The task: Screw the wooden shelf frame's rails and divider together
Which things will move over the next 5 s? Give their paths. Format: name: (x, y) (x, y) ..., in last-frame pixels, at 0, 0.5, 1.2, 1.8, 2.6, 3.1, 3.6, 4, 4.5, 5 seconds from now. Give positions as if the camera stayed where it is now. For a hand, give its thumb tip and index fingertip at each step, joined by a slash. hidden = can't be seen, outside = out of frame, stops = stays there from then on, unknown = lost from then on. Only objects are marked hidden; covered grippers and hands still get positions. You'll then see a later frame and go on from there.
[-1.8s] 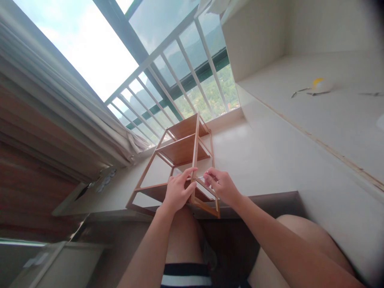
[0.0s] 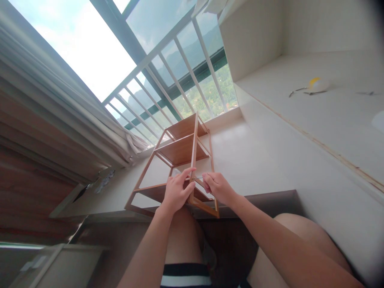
right hand: (204, 173)/(208, 190) (206, 173)/(209, 187) (203, 179)/(202, 181) (203, 175)/(208, 189) (203, 179)/(204, 185) (203, 179)/(203, 183) (203, 176)/(208, 189) (208, 171)/(210, 186) (204, 178)/(202, 180) (204, 178)/(202, 179)

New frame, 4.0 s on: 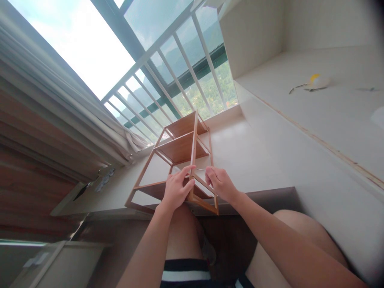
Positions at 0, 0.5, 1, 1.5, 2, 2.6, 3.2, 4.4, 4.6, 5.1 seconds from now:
right hand: (207, 169)/(209, 183) (203, 175)/(202, 178) (204, 175)/(201, 177) (203, 176)/(200, 177) (203, 175)/(202, 180) (203, 174)/(203, 180) (202, 178)/(195, 175) (202, 176)/(203, 178) (199, 170)/(206, 183) (202, 170)/(208, 180)

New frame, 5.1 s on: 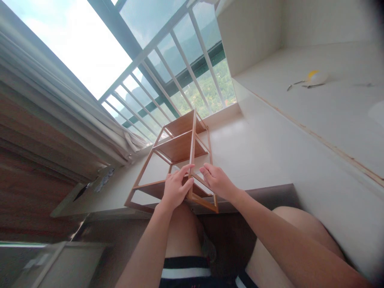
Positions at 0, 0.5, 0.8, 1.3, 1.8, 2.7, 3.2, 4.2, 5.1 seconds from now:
right hand: (201, 169)/(207, 178) (204, 171)/(201, 172) (204, 173)/(198, 171) (204, 174)/(197, 172) (204, 173)/(199, 173) (203, 173)/(198, 173) (204, 171)/(200, 172) (208, 175)/(198, 173) (203, 172)/(203, 174)

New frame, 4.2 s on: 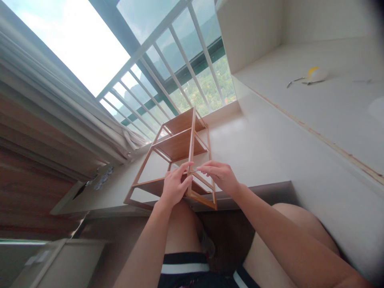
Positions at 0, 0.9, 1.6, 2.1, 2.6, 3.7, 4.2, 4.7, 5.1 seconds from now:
right hand: (207, 172)/(197, 171) (202, 169)/(201, 172) (204, 172)/(196, 171) (205, 171)/(197, 171) (205, 172)/(196, 170) (201, 172)/(200, 175) (202, 169)/(197, 168) (202, 172)/(195, 173) (202, 168)/(207, 182)

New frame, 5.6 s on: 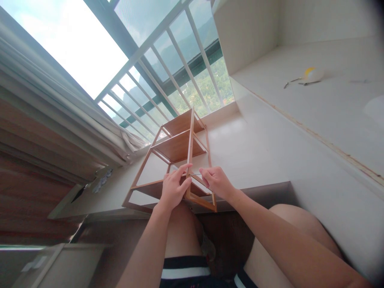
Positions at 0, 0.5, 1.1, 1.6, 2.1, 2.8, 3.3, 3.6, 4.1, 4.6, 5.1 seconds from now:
right hand: (201, 169)/(208, 186) (202, 167)/(207, 179) (202, 171)/(200, 174) (201, 168)/(206, 180) (202, 170)/(198, 170) (202, 174)/(196, 173) (200, 169)/(205, 184) (202, 168)/(206, 186) (205, 165)/(203, 171) (203, 169)/(199, 172) (201, 170)/(197, 174)

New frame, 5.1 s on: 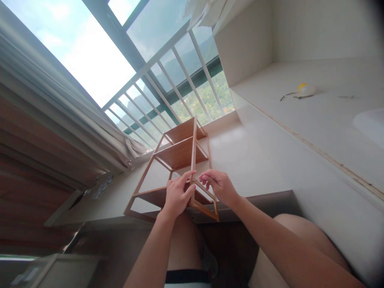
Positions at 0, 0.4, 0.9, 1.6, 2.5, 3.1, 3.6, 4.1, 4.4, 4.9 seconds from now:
right hand: (204, 177)/(199, 181) (205, 179)/(203, 183) (205, 174)/(211, 186) (204, 180)/(204, 182) (204, 176)/(207, 191) (204, 182)/(203, 184) (205, 181)/(201, 183) (203, 182)/(201, 183) (203, 177)/(203, 188) (204, 176)/(208, 194)

